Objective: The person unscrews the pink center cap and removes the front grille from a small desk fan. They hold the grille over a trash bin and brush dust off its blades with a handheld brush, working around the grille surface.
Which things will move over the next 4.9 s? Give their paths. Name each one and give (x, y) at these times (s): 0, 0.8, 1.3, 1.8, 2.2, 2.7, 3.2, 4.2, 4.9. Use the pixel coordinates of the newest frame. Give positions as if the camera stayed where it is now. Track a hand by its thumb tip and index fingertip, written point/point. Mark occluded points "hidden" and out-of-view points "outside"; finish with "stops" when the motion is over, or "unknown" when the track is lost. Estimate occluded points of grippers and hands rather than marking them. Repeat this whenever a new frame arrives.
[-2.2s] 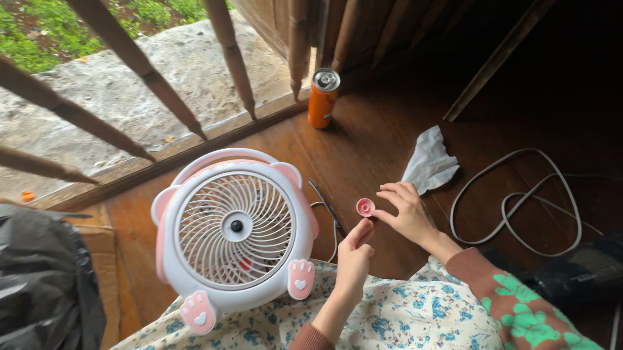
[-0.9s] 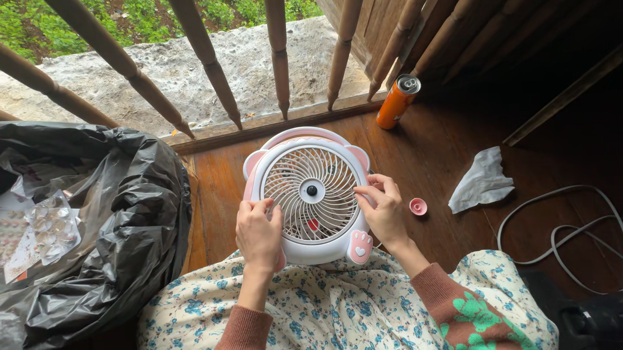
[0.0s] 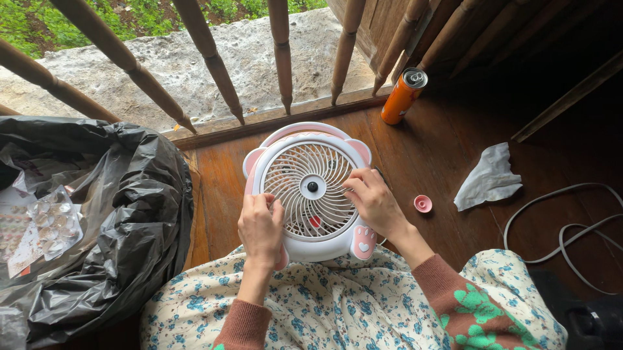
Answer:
left hand: (277, 200)/(271, 199) (278, 199)/(272, 199) (281, 199)/(274, 198) (276, 203)/(272, 207) (276, 206)/(271, 207) (299, 202)/(292, 188) (306, 190)/(310, 182) (306, 184)/(297, 185) (320, 218)/(312, 172)
right hand: (347, 192)/(347, 187) (340, 203)/(347, 199) (346, 204)/(347, 198) (347, 199)/(346, 198) (343, 198)/(344, 196) (370, 177)/(374, 167) (369, 180)/(370, 169) (365, 184)/(369, 171) (366, 184)/(374, 173)

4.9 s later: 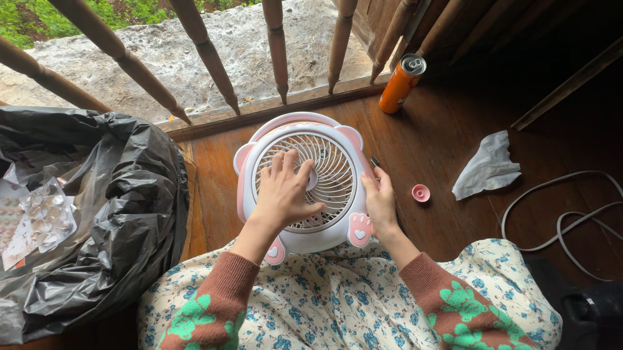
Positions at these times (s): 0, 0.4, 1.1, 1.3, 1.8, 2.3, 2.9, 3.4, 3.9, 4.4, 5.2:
white spiral fan grille: (308, 180) (307, 180) (311, 179) (316, 179) (314, 179) (313, 178) (313, 170) (318, 165) (320, 159) (351, 132) (333, 147)
left hand: (320, 208)/(311, 162) (326, 206)/(293, 155) (283, 183)/(288, 159) (289, 180)/(291, 163) (278, 181)/(278, 181) (276, 180)/(275, 179) (275, 170)/(272, 170) (283, 164)/(278, 165) (271, 152)/(265, 146) (273, 162)/(269, 152) (287, 177)/(298, 171)
right hand: (366, 174)/(374, 163) (367, 173)/(368, 161) (364, 176)/(358, 165) (353, 182)/(352, 172) (351, 187)/(351, 182) (346, 184)/(347, 184) (357, 172)/(349, 171) (358, 172)/(354, 169) (356, 173)/(359, 173) (373, 175)/(357, 158) (366, 183)/(353, 176)

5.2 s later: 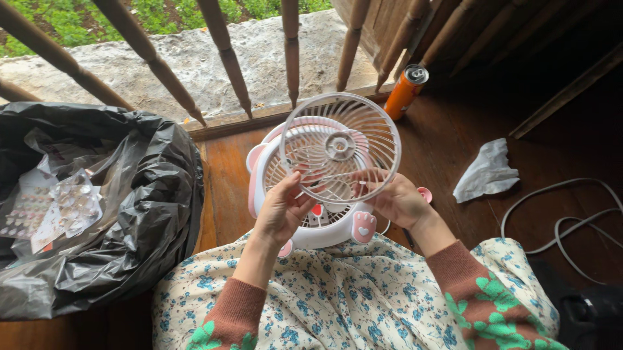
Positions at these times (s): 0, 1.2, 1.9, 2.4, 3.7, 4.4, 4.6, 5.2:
white spiral fan grille: (340, 147) (288, 151) (99, 190) (89, 228) (109, 215) (115, 214) stops
dark handheld brush: hidden (423, 163) (222, 142) (113, 196) (121, 208) (134, 206) (128, 207) (147, 183)
left hand: (296, 174)/(306, 169) (250, 190)/(260, 176) (73, 249)/(80, 229) (79, 269)/(80, 257) (107, 251)/(105, 238) (105, 253)/(106, 236) (102, 253)/(103, 234) (99, 257)/(100, 237)
right hand: (371, 182)/(358, 176) (419, 188)/(418, 193) (262, 159)/(264, 163) (180, 203)/(159, 182) (188, 207)/(167, 194) (198, 207)/(177, 193) (191, 202)/(170, 193) (205, 182)/(189, 172)

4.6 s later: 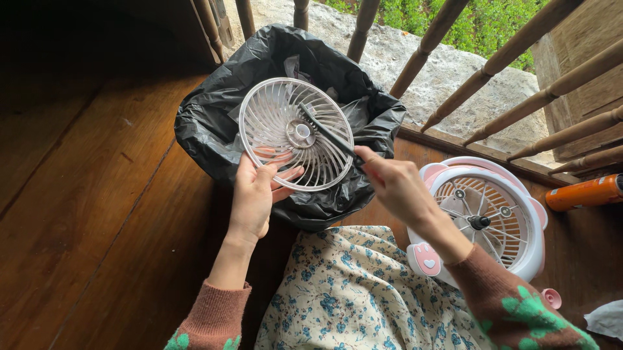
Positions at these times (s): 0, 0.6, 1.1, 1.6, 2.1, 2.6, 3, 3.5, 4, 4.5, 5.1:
white spiral fan grille: (298, 134) (298, 136) (299, 137) (301, 136) (304, 135) (305, 135) (299, 133) (281, 106) (288, 113) (301, 123) (305, 123)
dark handheld brush: (335, 139) (354, 128) (359, 127) (362, 127) (360, 129) (344, 136) (343, 137) (346, 142) (352, 137) (342, 138) (337, 137)
left hand: (272, 163)/(276, 148) (267, 165)/(273, 148) (270, 167)/(275, 149) (272, 164)/(277, 146) (273, 164)/(278, 143) (274, 166)/(278, 149) (261, 143)/(271, 140) (251, 132)/(254, 129) (275, 152)/(275, 124) (284, 153)/(285, 136) (295, 157)/(297, 143)
right hand: (365, 165)/(355, 147) (382, 154)/(373, 138) (387, 155)/(380, 141) (390, 150)/(382, 134) (388, 158)/(381, 140) (372, 165)/(367, 145) (378, 166)/(371, 146) (373, 173)/(370, 151) (378, 170)/(375, 150) (353, 176)/(353, 153) (352, 176)/(350, 155)

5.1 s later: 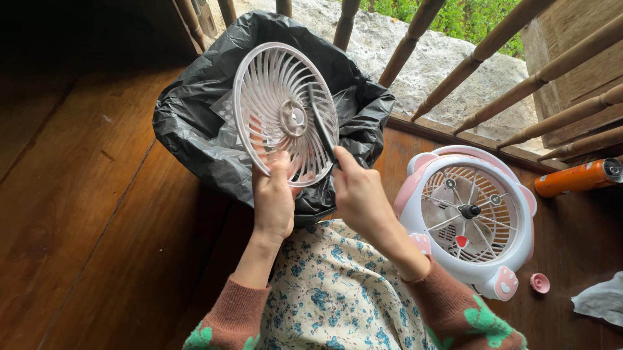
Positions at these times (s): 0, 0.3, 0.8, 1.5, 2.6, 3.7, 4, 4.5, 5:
white spiral fan grille: (289, 117) (274, 114) (270, 116) (282, 115) (283, 114) (279, 107) (267, 104) (279, 105) (288, 102)
dark handheld brush: (322, 130) (332, 129) (330, 130) (330, 130) (329, 130) (329, 136) (314, 152) (319, 161) (332, 139)
left hand: (280, 153)/(282, 138) (269, 156)/(263, 134) (265, 156)/(259, 133) (273, 156)/(269, 134) (279, 158)/(261, 130) (209, 106)/(248, 106) (201, 106)/(240, 111) (211, 105)/(248, 122) (219, 103)/(256, 119)
right hand: (339, 170)/(337, 148) (347, 167)/(346, 146) (346, 162)/(344, 142) (346, 170)/(344, 149) (344, 167)/(342, 149) (373, 156)/(369, 146) (364, 170)/(348, 162) (371, 176)/(357, 171) (378, 162)/(369, 150)

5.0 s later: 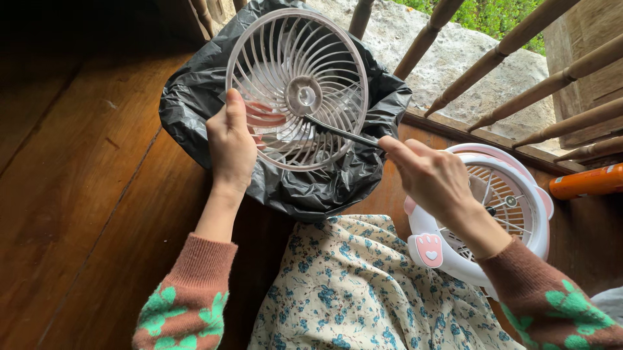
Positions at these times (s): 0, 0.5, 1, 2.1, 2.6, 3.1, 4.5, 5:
white spiral fan grille: (300, 92) (299, 95) (304, 105) (297, 96) (310, 98) (311, 92) (308, 96) (310, 106)
dark handheld brush: (344, 133) (339, 142) (344, 141) (306, 181) (294, 169) (293, 165) (320, 151) (320, 159)
left hand: (228, 92)/(265, 110) (234, 89)/(266, 109) (237, 93)/(266, 113) (240, 118)/(268, 120) (257, 122)/(272, 108) (254, 123)/(260, 99) (254, 115)/(274, 114) (254, 122)/(274, 120)
right hand: (391, 158)/(382, 146) (394, 160)/(383, 146) (400, 167)/(386, 155) (339, 231)/(336, 212) (321, 222)/(324, 211) (327, 223)/(324, 203) (365, 207)/(352, 173) (367, 213)/(351, 177)

